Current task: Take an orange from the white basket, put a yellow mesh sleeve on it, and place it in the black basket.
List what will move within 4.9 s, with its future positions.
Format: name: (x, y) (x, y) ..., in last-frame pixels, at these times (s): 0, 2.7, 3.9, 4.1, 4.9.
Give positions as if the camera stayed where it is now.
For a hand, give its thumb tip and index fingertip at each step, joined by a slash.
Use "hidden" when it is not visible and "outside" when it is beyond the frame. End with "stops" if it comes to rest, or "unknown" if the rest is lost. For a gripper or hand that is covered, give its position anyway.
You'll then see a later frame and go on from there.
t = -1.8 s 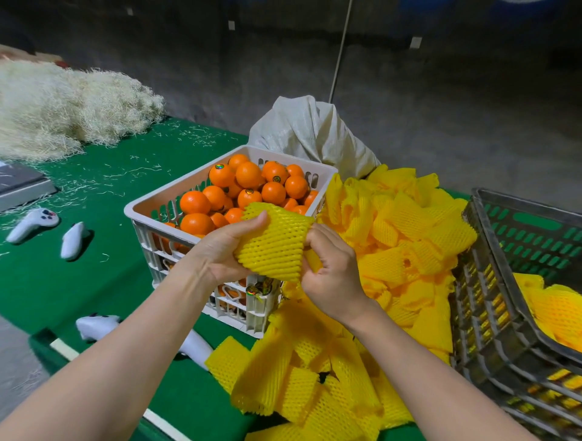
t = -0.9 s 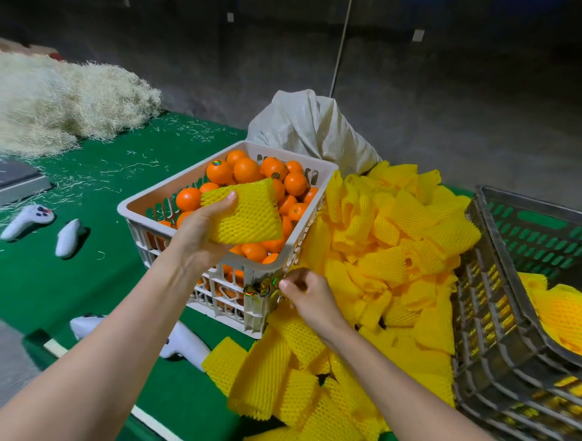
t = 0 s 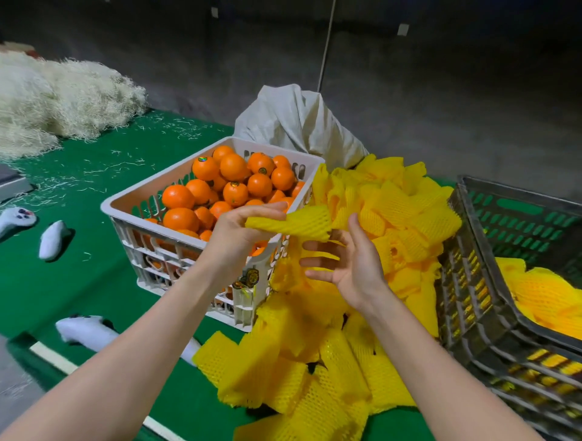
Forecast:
yellow mesh sleeve: (293, 223) (285, 190) (385, 257) (382, 259) (361, 242)
orange: hidden hidden (368, 226) (360, 232) (367, 240)
left hand: (277, 232)/(287, 216) (265, 194)/(261, 187) (361, 216)/(370, 214) (375, 221)/(374, 218) (347, 202)/(371, 223)
right hand: (344, 215)/(314, 231) (307, 187)/(308, 179) (390, 222)/(389, 222) (393, 219)/(389, 219) (385, 212)/(360, 221)

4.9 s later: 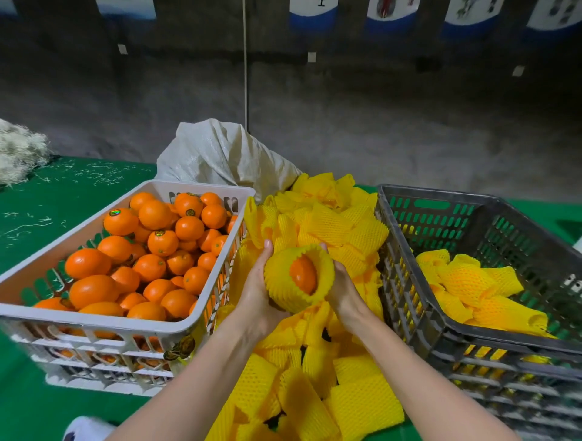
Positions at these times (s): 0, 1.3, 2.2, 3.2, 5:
yellow mesh sleeve: (296, 277) (300, 290) (394, 245) (434, 294) hidden
orange: (301, 275) (301, 288) (397, 248) (438, 288) hidden
bunch of yellow mesh sleeves: (318, 229) (318, 229) (318, 229) (318, 229) (304, 241)
left hand: (273, 240)/(302, 256) (306, 258)/(317, 267) (352, 247)/(365, 252) (436, 257)/(442, 247) (297, 225)/(270, 205)
right hand: (312, 243)/(290, 257) (313, 259)/(312, 263) (375, 254)/(400, 216) (408, 246)/(425, 221) (306, 219)/(325, 205)

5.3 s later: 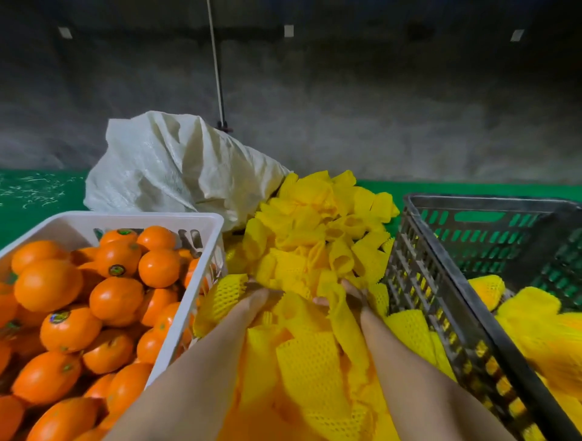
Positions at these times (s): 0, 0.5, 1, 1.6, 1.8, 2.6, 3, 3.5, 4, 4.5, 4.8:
yellow mesh sleeve: hidden hidden (206, 396) (160, 313) (188, 295) (177, 291) (216, 386) (192, 419) (29, 418) (38, 416) outside
bunch of yellow mesh sleeves: (310, 300) (324, 313) outside outside outside outside stops

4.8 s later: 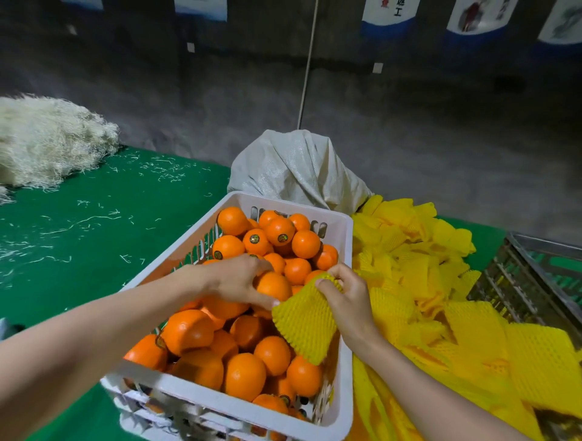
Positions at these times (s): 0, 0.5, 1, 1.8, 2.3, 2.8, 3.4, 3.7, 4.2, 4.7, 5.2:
yellow mesh sleeve: (307, 318) (308, 320) (299, 302) (297, 303) (298, 301) (300, 303) (297, 314) (297, 313) (313, 285) (376, 293) outside
orange with a sticker: hidden hidden hidden (257, 242) (257, 242) (257, 242) (257, 242) (263, 245) (289, 323) (314, 342) (448, 331)
orange with a sticker: (273, 288) (304, 382) stops
left hand: (283, 300)/(273, 288) (275, 283)/(265, 262) (296, 248)/(283, 219) (291, 275)/(288, 244) unknown
right hand: (314, 278)/(324, 288) (313, 279)/(324, 290) (306, 266)/(311, 274) (308, 265)/(315, 273) (310, 263)/(317, 274) (304, 262)/(311, 275) (298, 271)/(311, 282) (304, 270)/(313, 280) (321, 256)/(328, 267) (366, 266)/(362, 269) (508, 378)/(504, 381)

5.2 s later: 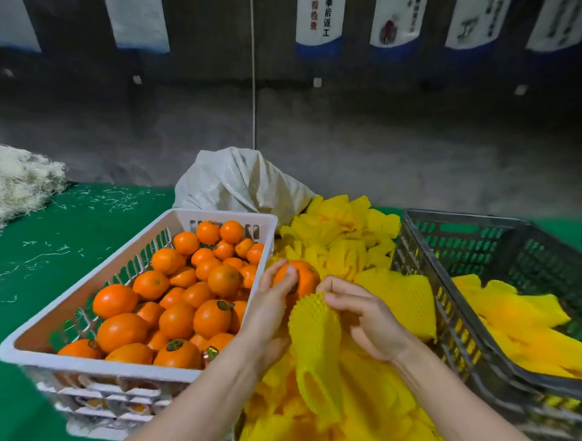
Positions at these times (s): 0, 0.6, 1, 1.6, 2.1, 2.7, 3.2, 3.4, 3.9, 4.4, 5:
yellow mesh sleeve: (316, 350) (387, 350) (356, 340) (350, 326) (348, 318) (351, 308) (354, 309) (355, 311) (357, 315) (358, 315) (437, 262)
orange with a sticker: (296, 281) (355, 308) (341, 292) (359, 325) (358, 315) (362, 314) (362, 316) (358, 319) (363, 328) (367, 318) (460, 268)
left hand: (294, 268)/(296, 260) (371, 304)/(352, 284) (350, 293)/(332, 271) (320, 284)/(368, 304) (337, 286)/(354, 291) (321, 266)/(328, 295) (337, 263)/(364, 280) (350, 267)/(367, 278) (357, 269)/(381, 284) (344, 261)/(337, 254) (399, 253)/(411, 252)
right hand: (321, 300)/(321, 304) (374, 292)/(371, 304) (368, 295)/(355, 296) (363, 276)/(361, 286) (369, 275)/(347, 292) (369, 277)/(347, 279) (375, 274)/(361, 273) (371, 268)/(377, 294) (376, 273)/(372, 290) (364, 286)/(348, 272) (421, 265)/(443, 241)

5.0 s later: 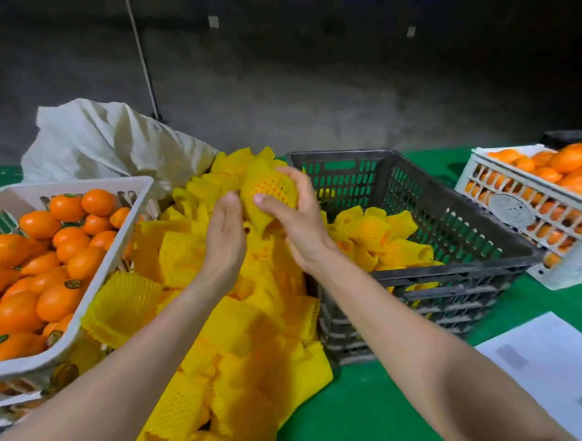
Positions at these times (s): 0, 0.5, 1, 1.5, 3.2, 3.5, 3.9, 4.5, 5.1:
yellow mesh sleeve: (268, 193) (385, 249) (349, 252) hidden hidden hidden hidden hidden hidden
orange with a sticker: (271, 194) (390, 253) hidden hidden hidden hidden hidden hidden hidden
yellow mesh sleeve: hidden hidden hidden (193, 257) (59, 275) (123, 278) (144, 311) (199, 300) (166, 290)
orange with a sticker: hidden hidden hidden hidden (42, 278) (41, 260) (108, 247) (154, 260) (172, 240)
left hand: (234, 191)/(251, 188) (335, 233)/(331, 239) (300, 235)/(304, 231) (169, 244)/(176, 243) (52, 265)/(67, 253) (29, 237)/(64, 226) (108, 225)/(120, 227) (160, 246)/(158, 227) (151, 229)/(155, 221)
right hand: (252, 198)/(272, 171) (370, 262)/(358, 235) (333, 237)/(333, 218) (212, 297)/(211, 263) (87, 246)/(76, 255) (128, 236)/(113, 234) (134, 256)/(129, 261) (189, 248)/(189, 257) (165, 245)/(175, 253)

